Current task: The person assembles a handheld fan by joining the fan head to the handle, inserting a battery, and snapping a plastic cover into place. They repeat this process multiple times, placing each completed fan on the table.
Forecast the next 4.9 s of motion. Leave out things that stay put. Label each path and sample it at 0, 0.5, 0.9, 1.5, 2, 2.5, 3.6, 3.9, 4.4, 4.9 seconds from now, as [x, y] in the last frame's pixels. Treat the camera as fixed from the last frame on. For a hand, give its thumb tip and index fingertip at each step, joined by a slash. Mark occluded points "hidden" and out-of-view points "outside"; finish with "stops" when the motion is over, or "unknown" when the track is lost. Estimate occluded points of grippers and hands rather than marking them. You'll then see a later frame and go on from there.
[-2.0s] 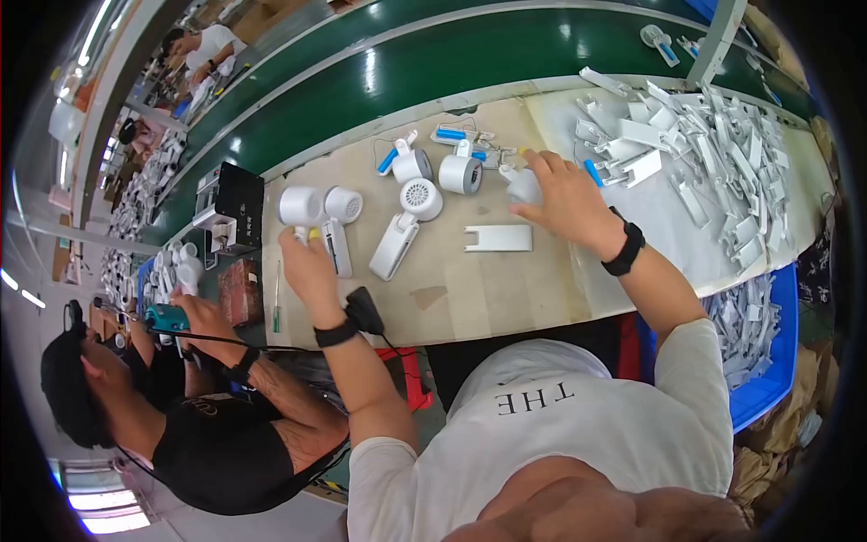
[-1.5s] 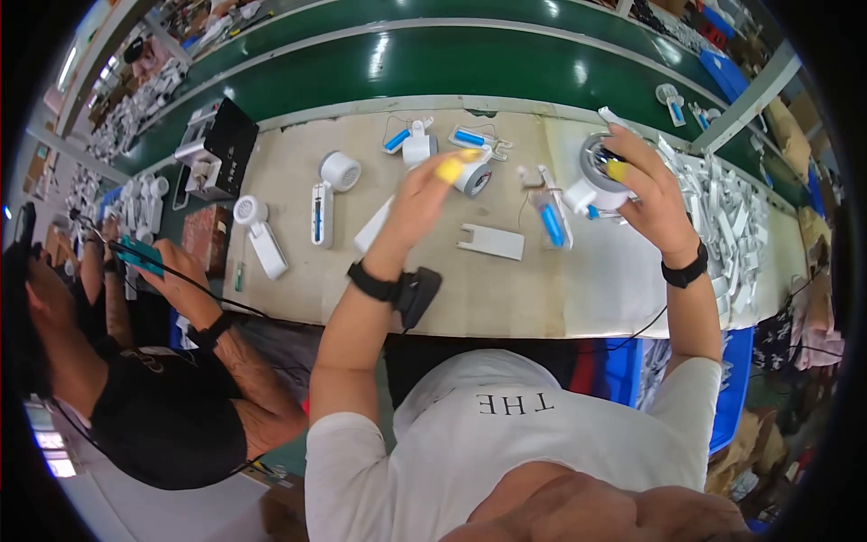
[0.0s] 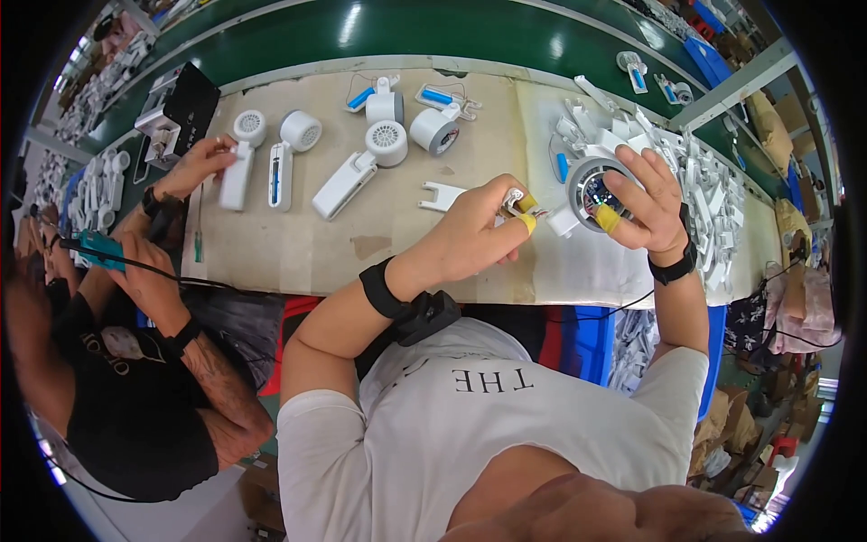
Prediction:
white handheld fan: [572, 206] [561, 210] [561, 207] [565, 206] [519, 197] [500, 162] [465, 169] [467, 165] [236, 145] [178, 192]
white handheld fan: [633, 69] [633, 69] [633, 69] [633, 69] [633, 69] [633, 69] [633, 69] [633, 69] [633, 69] [558, 23]
white plastic handle cover: hidden hidden hidden hidden hidden hidden [498, 204] [522, 225] [347, 201] [238, 196]
left hand: [523, 225]/[527, 215] [522, 236]/[514, 208] [525, 238]/[516, 209] [519, 246]/[514, 218] [484, 221]/[496, 220] [483, 179]/[496, 168] [461, 182]/[455, 153] [479, 186]/[486, 151] [241, 173]/[222, 157] [355, 156]/[363, 145]
right hand: [600, 199]/[605, 212] [589, 225]/[576, 190] [573, 227]/[555, 175] [562, 221]/[546, 175] [584, 209]/[578, 188] [641, 214]/[651, 192] [518, 223]/[517, 211] [515, 253]/[538, 236] [557, 78]/[566, 69] [548, 47]/[549, 55]

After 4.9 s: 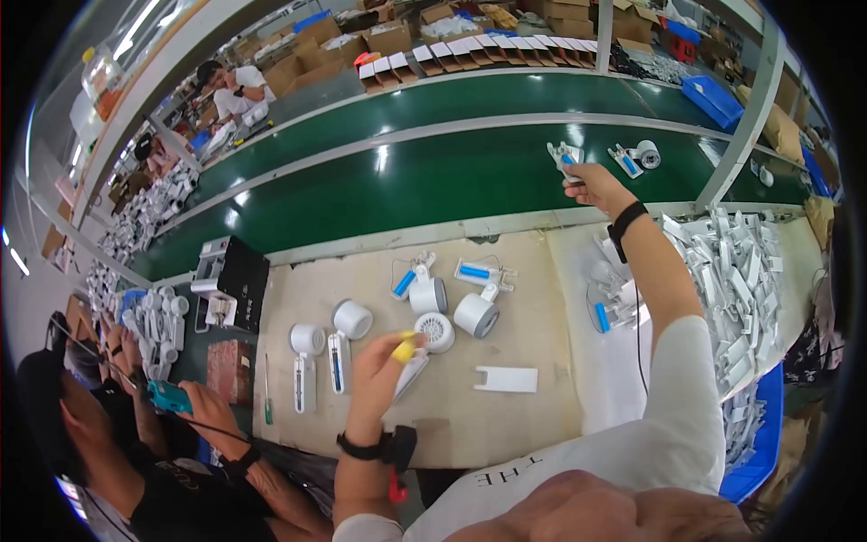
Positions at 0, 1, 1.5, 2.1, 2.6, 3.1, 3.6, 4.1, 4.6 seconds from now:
white handheld fan: [568, 160] [560, 416] [580, 410] [573, 413] [571, 408] [569, 411] [545, 365] [497, 351] [508, 356]
white plastic handle cover: [648, 307] [648, 307] [648, 307] [648, 307] [648, 307] [648, 307] [648, 307] [595, 364] [586, 359]
left hand: [403, 347]/[409, 333] [527, 376]/[543, 363] [546, 398]/[554, 388] [546, 410]/[549, 399] [550, 416]/[543, 393] [544, 429]/[542, 408] [539, 372]/[550, 361] [502, 357]/[511, 339] [514, 361]/[518, 340]
right hand: [565, 174]/[568, 180] [620, 378]/[564, 353] [625, 360]/[628, 369] [624, 367]/[624, 379] [603, 410]/[589, 366] [583, 416]/[563, 375] [653, 276]/[640, 245] [629, 382]/[613, 381] [589, 377]/[594, 337]

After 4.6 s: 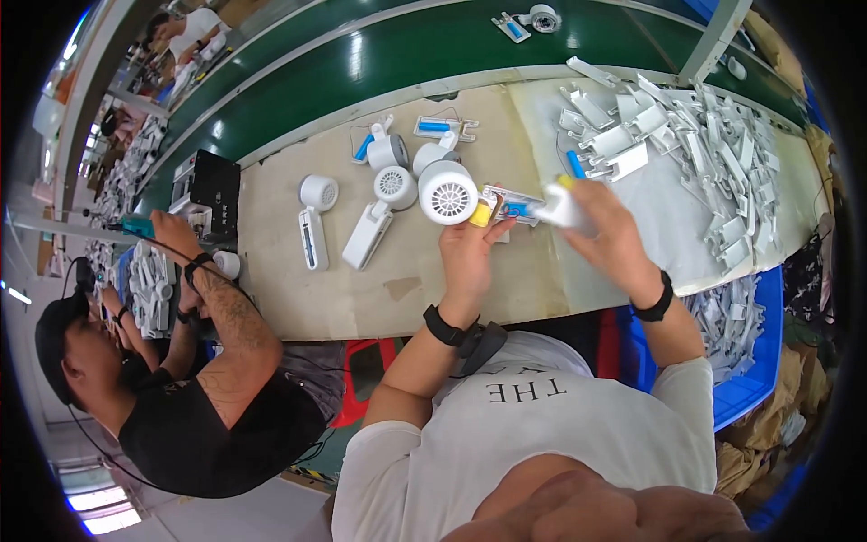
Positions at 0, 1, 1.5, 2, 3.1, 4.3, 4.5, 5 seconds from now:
white handheld fan: [470, 201] [421, 217] [271, 207] [222, 270] stops
white handheld fan: [530, 22] [530, 22] [530, 22] [475, 20] [460, 272] [475, 265] [498, 244] [520, 239]
white plastic handle cover: [561, 209] [529, 225] [359, 256] [283, 272] [283, 272] hidden hidden hidden
left hand: [479, 209]/[483, 189] [484, 213]/[481, 175] [284, 235]/[263, 224] [294, 255]/[265, 238] [464, 217]/[481, 207] [517, 263]/[504, 240] [516, 266]/[503, 241] [501, 261]/[511, 254]
right hand: [566, 230]/[565, 183] [545, 250]/[559, 235] [507, 84]/[507, 66] [509, 41]/[502, 14] [578, 255]/[542, 189] [559, 242]/[530, 174] [549, 235]/[525, 179] [578, 208]/[561, 175]

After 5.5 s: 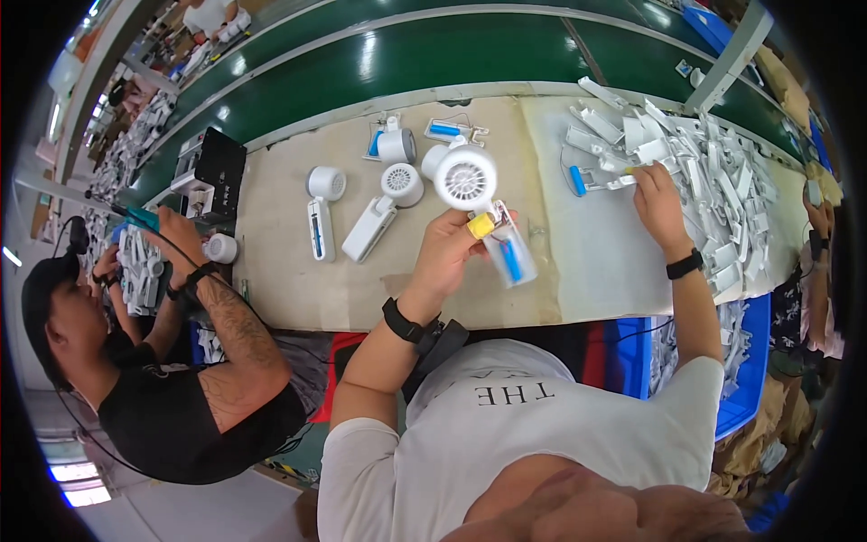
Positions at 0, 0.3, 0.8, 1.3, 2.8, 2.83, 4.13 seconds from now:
white handheld fan: [478, 203] [470, 199] [476, 213] [452, 214] [455, 212] [450, 212] [279, 226]
white plastic handle cover: [623, 180] [626, 181] [519, 228] [506, 232] [501, 236] [499, 237] hidden
left hand: [487, 218]/[502, 206] [479, 210]/[492, 192] [482, 220]/[481, 196] [472, 221]/[465, 189] [477, 221]/[470, 196] [473, 222]/[468, 196] [280, 236]/[265, 233]
right hand: [640, 189]/[633, 170] [626, 193]/[635, 163] [529, 248]/[523, 194] [526, 250]/[524, 229] [501, 251]/[503, 205] [500, 253]/[506, 207] [520, 223]/[511, 203]

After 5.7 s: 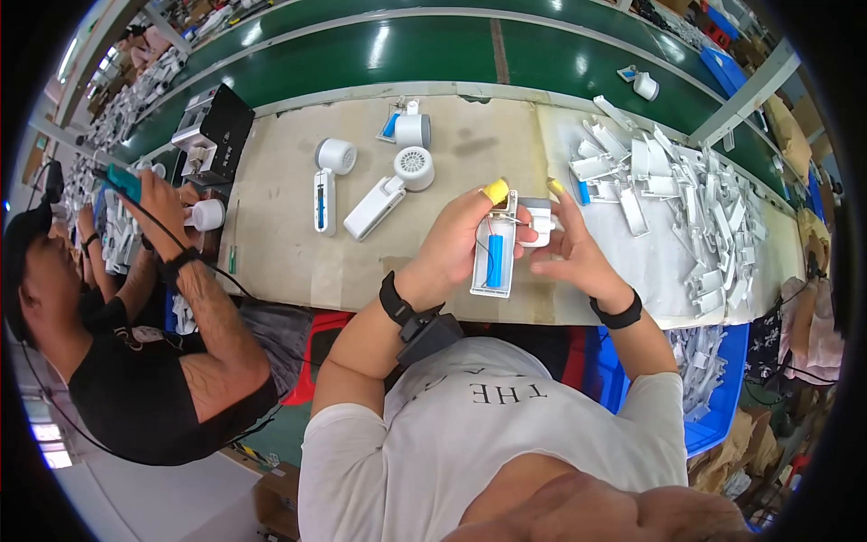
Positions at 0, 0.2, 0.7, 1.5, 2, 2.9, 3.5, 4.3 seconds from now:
white handheld fan: [512, 233] [534, 237] [558, 226] [558, 236] [551, 250] [494, 195] [497, 200] [499, 223]
left hand: [494, 184]/[523, 196] [513, 194]/[538, 201] [525, 247]/[525, 230] [530, 269]/[525, 243] [523, 277]/[522, 269] [502, 211]/[511, 194] [505, 216]/[510, 192] [515, 235]/[503, 199]
right hand: [542, 252]/[542, 191] [554, 257]/[564, 202] [606, 215]/[598, 214] [576, 248]/[558, 206] [550, 251]/[542, 213] [561, 250]/[566, 204] [537, 242]/[536, 217] [529, 250]/[531, 222]

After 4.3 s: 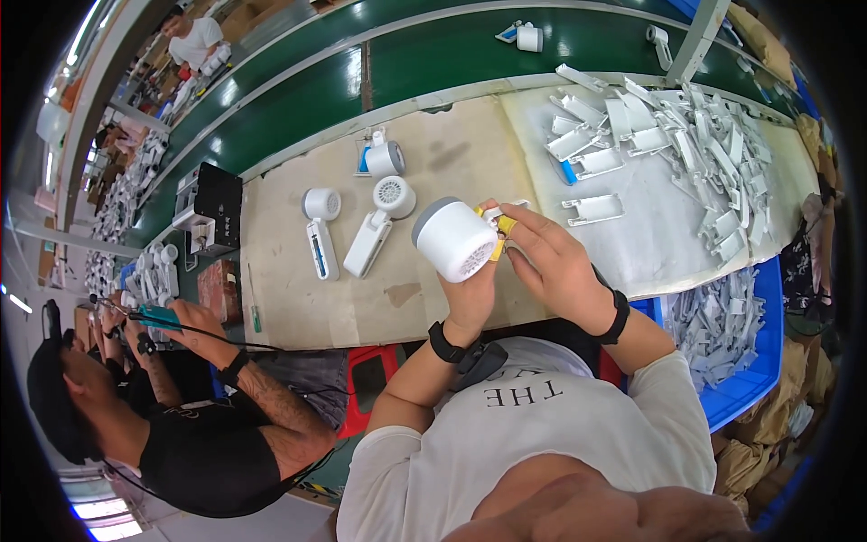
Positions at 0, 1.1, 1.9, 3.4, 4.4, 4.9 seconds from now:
white handheld fan: [471, 238] [466, 231] [458, 216] [315, 218] stops
white handheld fan: [524, 37] [524, 37] [524, 37] [524, 37] [397, 87] [465, 218]
white plastic handle cover: [593, 209] [593, 209] [565, 219] hidden hidden hidden
left hand: [500, 239]/[480, 207] [485, 234]/[473, 205] [472, 223]/[470, 198] [326, 238]/[313, 224] [323, 229]/[309, 214] [401, 201]/[486, 204]
right hand: [517, 250]/[509, 225] [515, 241]/[499, 220] [569, 250]/[566, 194] [490, 212]/[474, 180] [463, 85]/[433, 45] [535, 198]/[520, 175]

